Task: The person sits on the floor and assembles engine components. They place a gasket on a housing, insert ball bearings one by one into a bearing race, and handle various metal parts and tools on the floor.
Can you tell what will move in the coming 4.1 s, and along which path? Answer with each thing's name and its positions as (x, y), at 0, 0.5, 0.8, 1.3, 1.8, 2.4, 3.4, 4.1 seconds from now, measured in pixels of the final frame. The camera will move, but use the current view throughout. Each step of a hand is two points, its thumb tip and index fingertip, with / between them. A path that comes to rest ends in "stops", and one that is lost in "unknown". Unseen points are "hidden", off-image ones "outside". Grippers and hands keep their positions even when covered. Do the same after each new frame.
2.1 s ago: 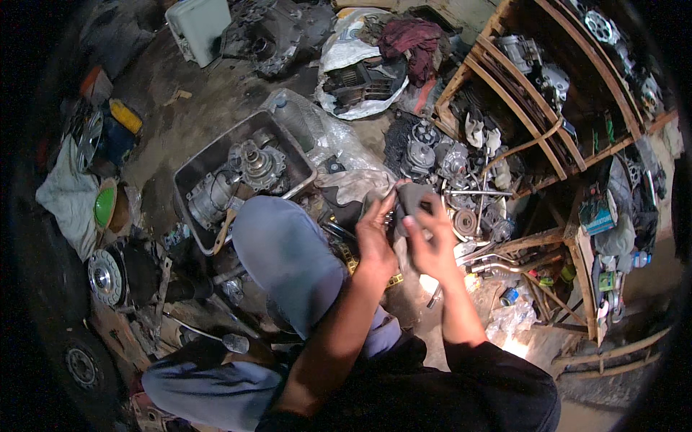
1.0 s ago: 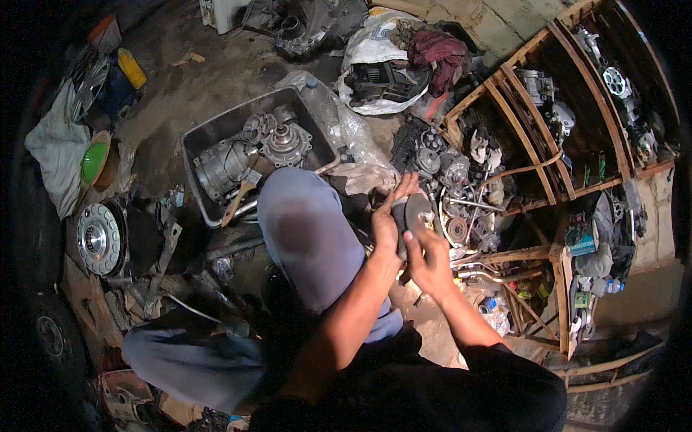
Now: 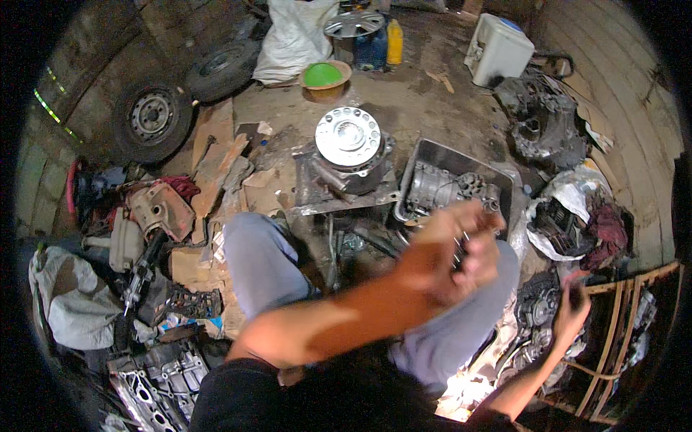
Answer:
handful of steel ball bearings: (460, 251) (277, 115) (275, 128) (279, 122) (272, 123) stops
left hand: (475, 199)/(494, 219) (275, 90)/(276, 93) (275, 101)/(280, 102) (278, 93)/(281, 98) (270, 92)/(277, 97) stops
right hand: (566, 290)/(578, 286) (394, 138)/(389, 107) (386, 157)/(337, 113) (379, 149)/(319, 127) (384, 162)/(324, 118) (380, 159)/(335, 106) (376, 171)/(335, 121) (373, 161)/(346, 132)

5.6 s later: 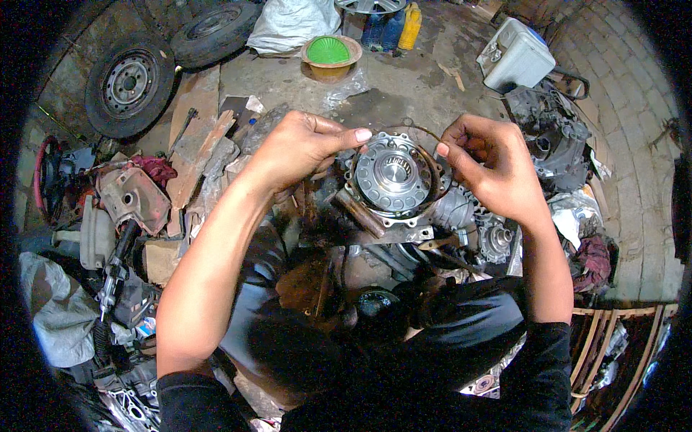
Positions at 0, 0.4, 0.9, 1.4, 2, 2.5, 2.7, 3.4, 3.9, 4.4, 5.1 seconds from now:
thin metal ring gasket: (402, 173) (415, 179) (417, 164) (356, 98) (377, 106) (364, 75) (364, 77) (365, 84) (356, 91) (455, 145) hidden
left hand: (364, 137)/(350, 157) (372, 181)/(362, 177) (366, 121)/(360, 141) (292, 70)/(303, 88) (313, 75)/(323, 94) (298, 56)/(310, 70) unknown
right hand: (444, 148)/(452, 150) (462, 158)/(465, 160) (482, 125)/(464, 131) (438, 192)/(433, 182) (446, 127)/(441, 134) (409, 206)/(390, 164) (401, 206)/(393, 163) (404, 205)/(394, 159) (401, 205)/(392, 160) (507, 124)/(480, 117) (479, 211)/(486, 209)

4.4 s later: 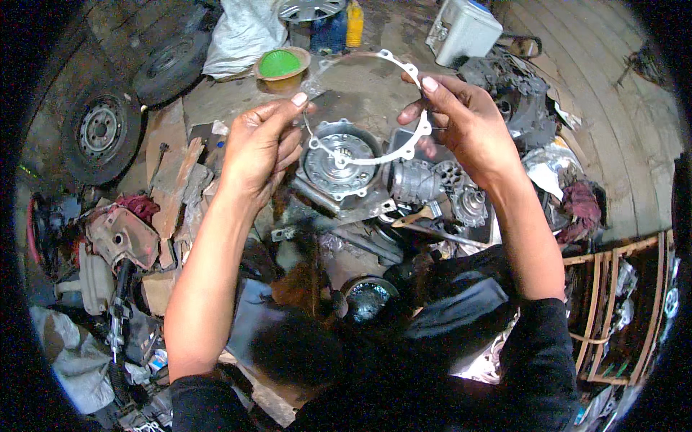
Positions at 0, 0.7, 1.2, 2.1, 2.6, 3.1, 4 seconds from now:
handful of steel ball bearings: hidden (317, 177) (343, 172) (277, 145) (274, 151) (308, 153) (289, 145)
left hand: (303, 95)/(315, 111) (306, 129)/(339, 130) (299, 126)/(367, 115) (232, 116)/(291, 101) (234, 119)/(288, 106) (275, 112)/(323, 106) (245, 111)/(302, 103)
right hand: (424, 81)/(405, 85) (449, 181)/(456, 178) (402, 165)/(391, 144) (372, 113)/(368, 105) (365, 144)/(362, 137) (368, 123)/(360, 116) (379, 145)/(377, 134)

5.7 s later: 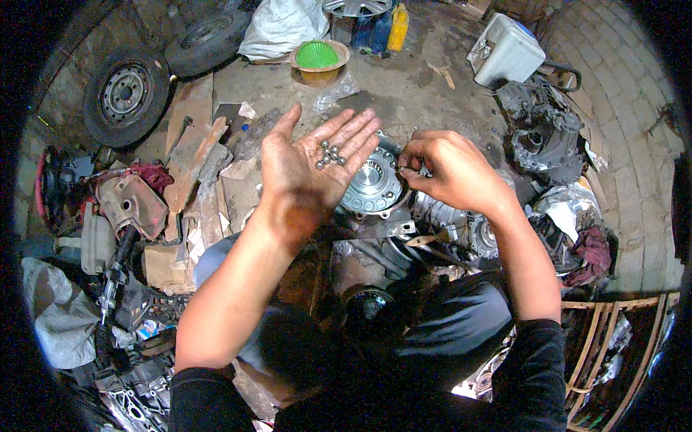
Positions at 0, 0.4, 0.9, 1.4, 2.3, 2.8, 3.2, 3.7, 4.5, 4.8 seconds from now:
handful of steel ball bearings: (330, 156) (337, 161) (361, 171) (330, 149) (340, 155) (334, 154) (300, 139) (311, 146) (335, 158) (331, 163)
left hand: (298, 104)/(354, 112) (307, 106)/(365, 118) (325, 113)/(399, 133) (292, 104)/(351, 107) (288, 104)/(369, 115) (277, 100)/(357, 111) (252, 100)/(316, 95) (265, 99)/(335, 103) (295, 100)/(370, 120) (293, 99)/(369, 117)
right hand: (411, 174)/(411, 163) (413, 153)/(411, 145) (390, 183)/(390, 167) (415, 177)/(416, 164) (374, 162)/(368, 144) (357, 160)/(348, 135) (380, 140)/(380, 129) (379, 130)/(377, 117) (351, 169)/(344, 141) (349, 171)/(337, 138)

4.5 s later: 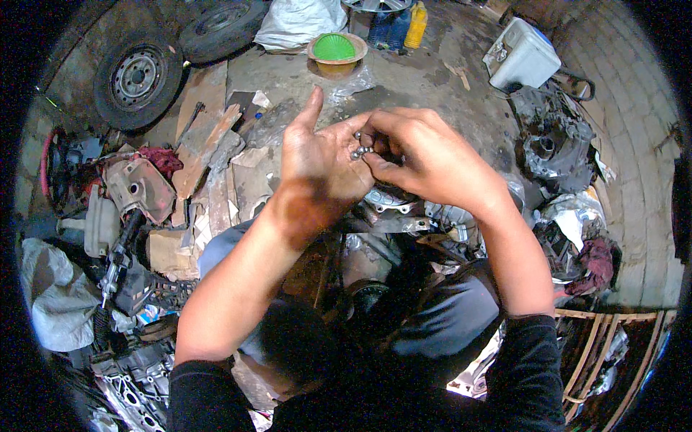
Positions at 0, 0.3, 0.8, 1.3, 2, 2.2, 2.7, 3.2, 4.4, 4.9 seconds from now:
handful of steel ball bearings: (359, 149) (355, 154) (315, 134) (324, 133) (312, 137) (320, 136) (352, 133) (363, 123) (334, 124) (346, 119)
left hand: (321, 88)/(396, 113) (319, 87)/(395, 111) (288, 89)/(342, 93) (331, 107)/(336, 86) (293, 90)/(342, 97) (298, 85)/(352, 97) (313, 79)/(384, 99) (325, 70)/(398, 91) (290, 79)/(357, 82) (306, 75)/(372, 84)
right hand: (375, 162)/(368, 133) (373, 164)/(363, 129) (431, 121)/(434, 112) (437, 134)/(436, 129) (391, 147)/(391, 137) (397, 134)/(398, 126) (372, 155)/(374, 134) (379, 145)/(382, 120) (363, 127)/(364, 113) (370, 143)/(375, 124)

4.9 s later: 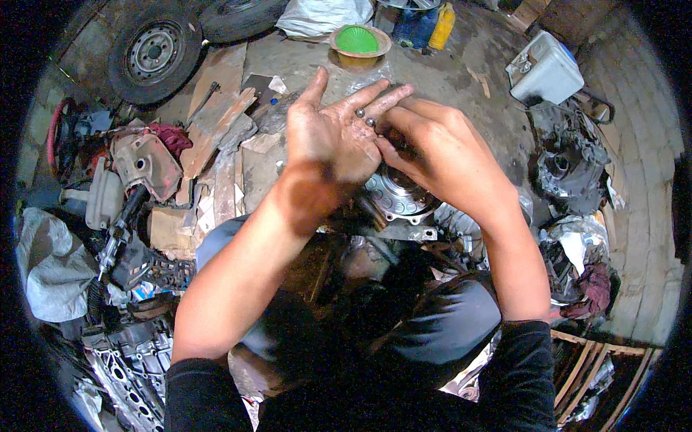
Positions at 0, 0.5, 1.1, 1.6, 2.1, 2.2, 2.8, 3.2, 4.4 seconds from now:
handful of steel ball bearings: (365, 118) (326, 112) (360, 117) (373, 115) (362, 116) (343, 109) (350, 114) hidden hidden
left hand: (328, 67)/(396, 84) (290, 76)/(347, 74) (318, 69)/(389, 86) (352, 84)/(404, 89) (360, 93)/(386, 74) (349, 89)/(363, 71) (329, 67)/(375, 75) (329, 51)/(399, 75) (284, 52)/(339, 49)
right hand: (389, 147)/(396, 127) (388, 160)/(390, 145) (382, 139)/(384, 118) (386, 135)/(394, 116) (385, 139)/(395, 111) (389, 149)/(398, 130) (400, 129)/(402, 114) (385, 135)/(387, 119) (389, 179)/(391, 165)

